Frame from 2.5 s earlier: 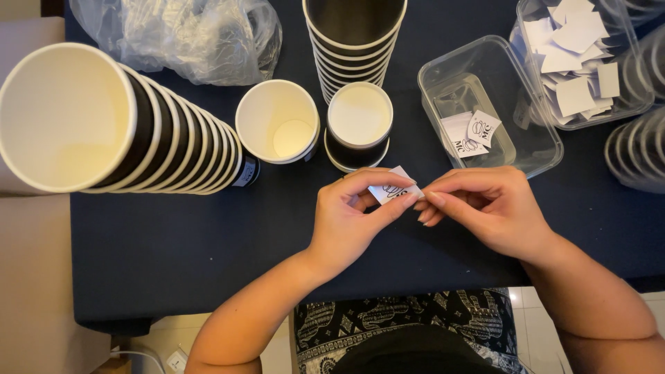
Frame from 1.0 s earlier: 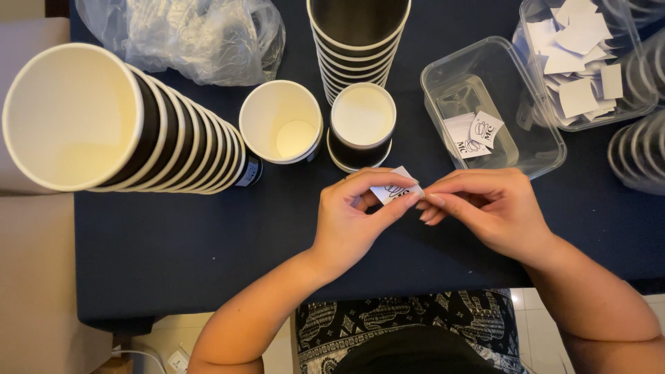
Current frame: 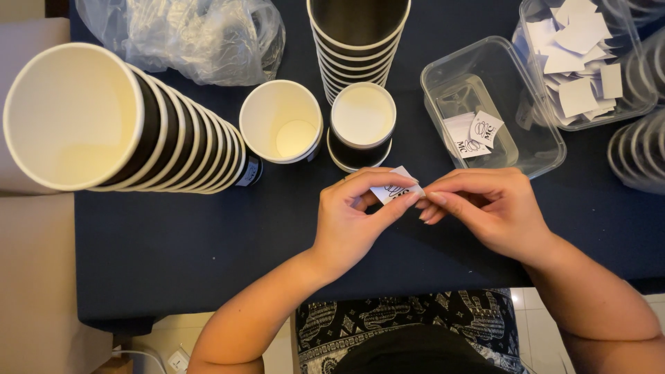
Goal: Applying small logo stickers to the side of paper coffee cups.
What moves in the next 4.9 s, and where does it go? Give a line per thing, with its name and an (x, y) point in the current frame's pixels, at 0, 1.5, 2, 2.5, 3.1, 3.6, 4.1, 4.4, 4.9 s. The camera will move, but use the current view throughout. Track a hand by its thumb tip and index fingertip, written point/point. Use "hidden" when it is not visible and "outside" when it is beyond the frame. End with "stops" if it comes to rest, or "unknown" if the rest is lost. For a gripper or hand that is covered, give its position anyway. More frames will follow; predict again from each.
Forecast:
white MC logo sticker: (397, 186) (418, 186) (417, 178) (405, 176) (415, 181) (427, 179) (423, 187) (425, 191) (370, 86)
white sticker backing paper: hidden hidden hidden (485, 108) (578, 32) stops
left hand: (413, 197)/(411, 185) (411, 187)/(409, 186) (425, 208)/(409, 198) (392, 188)/(395, 190) (400, 195)/(402, 198) (406, 197)/(404, 194) (414, 211)/(413, 214) (415, 209)/(406, 212) (377, 193)/(331, 170)
right hand: (432, 197)/(422, 199) (436, 196)/(431, 199) (438, 193)/(437, 197) (531, 123)/(529, 130) (569, 84)/(553, 66) (557, 105)/(553, 101) (436, 193)/(433, 192) (436, 185)/(436, 183) (335, 164)/(399, 98)

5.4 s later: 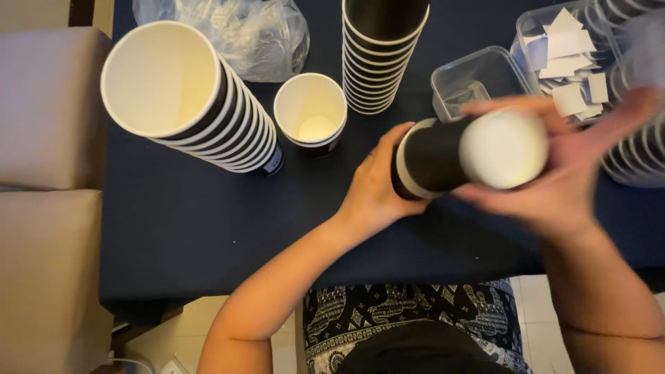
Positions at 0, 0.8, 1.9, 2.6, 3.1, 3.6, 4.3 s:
black paper cup with white interior: (473, 153) (434, 184) (463, 162) (466, 188) (461, 191) (459, 202) (456, 199)
black paper cup with white interior: (418, 159) (388, 131) stops
white MC logo sticker: (458, 120) (577, 208) (555, 196) (489, 216) (470, 209) (470, 216) (461, 209)
left hand: (425, 202)/(408, 127) (446, 243)/(439, 180) (435, 200)/(426, 142) (447, 204)/(457, 166) (446, 218)/(445, 158) (449, 216)/(444, 166) (440, 211)/(441, 162)
right hand: (465, 188)/(525, 99) (443, 240)/(522, 183) (448, 207)/(557, 200) (502, 200)/(505, 213) (482, 198)/(492, 210) (452, 197)/(509, 226) (461, 224)/(494, 225)

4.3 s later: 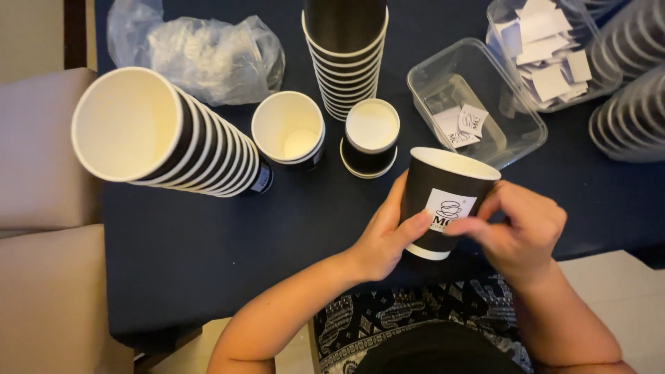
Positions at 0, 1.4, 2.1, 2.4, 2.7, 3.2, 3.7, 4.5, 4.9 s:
black paper cup with white interior: (445, 201) (276, 114) (283, 122) stops
white MC logo sticker: hidden (452, 136) (462, 125) (444, 171) (422, 184) (423, 184) (409, 182) stops
left hand: (425, 217)/(425, 164) (310, 133)/(247, 142) (352, 187)/(351, 188) (423, 212)/(409, 160) (423, 205)/(427, 176) (426, 208)/(423, 181) (416, 191)/(412, 175) (420, 195)/(409, 171) (421, 194)/(410, 171)
right hand: (450, 227)/(485, 224) (461, 150)/(463, 143) (476, 137)/(480, 134) (460, 178)/(460, 172) (439, 195)/(434, 183) (444, 192)/(447, 186) (429, 192)/(429, 192) stops

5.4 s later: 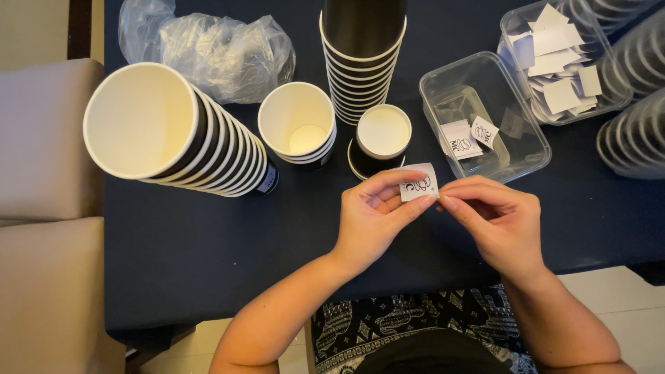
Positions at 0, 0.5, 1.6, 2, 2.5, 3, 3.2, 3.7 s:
black paper cup with white interior: (381, 140) (381, 140) (381, 140) (381, 140) (420, 158) (505, 161) (482, 180) (406, 202)
white MC logo sticker: (419, 183) (439, 193) (417, 199) (422, 58) (504, 122) (660, 129) (598, 145) (509, 223)
left hand: (433, 201)/(424, 176) (438, 203)/(434, 198) (405, 189)/(405, 208) (394, 188)/(361, 175) (413, 195)/(381, 127) (420, 186)/(349, 119) (435, 244)/(379, 157) (398, 239)/(415, 157)
right hand: (439, 200)/(439, 201) (443, 215)/(439, 213) (419, 212)/(430, 205) (387, 163)/(448, 86) (431, 186)/(519, 130) (559, 198)/(664, 125) (550, 204)/(578, 139) (421, 253)/(510, 227)

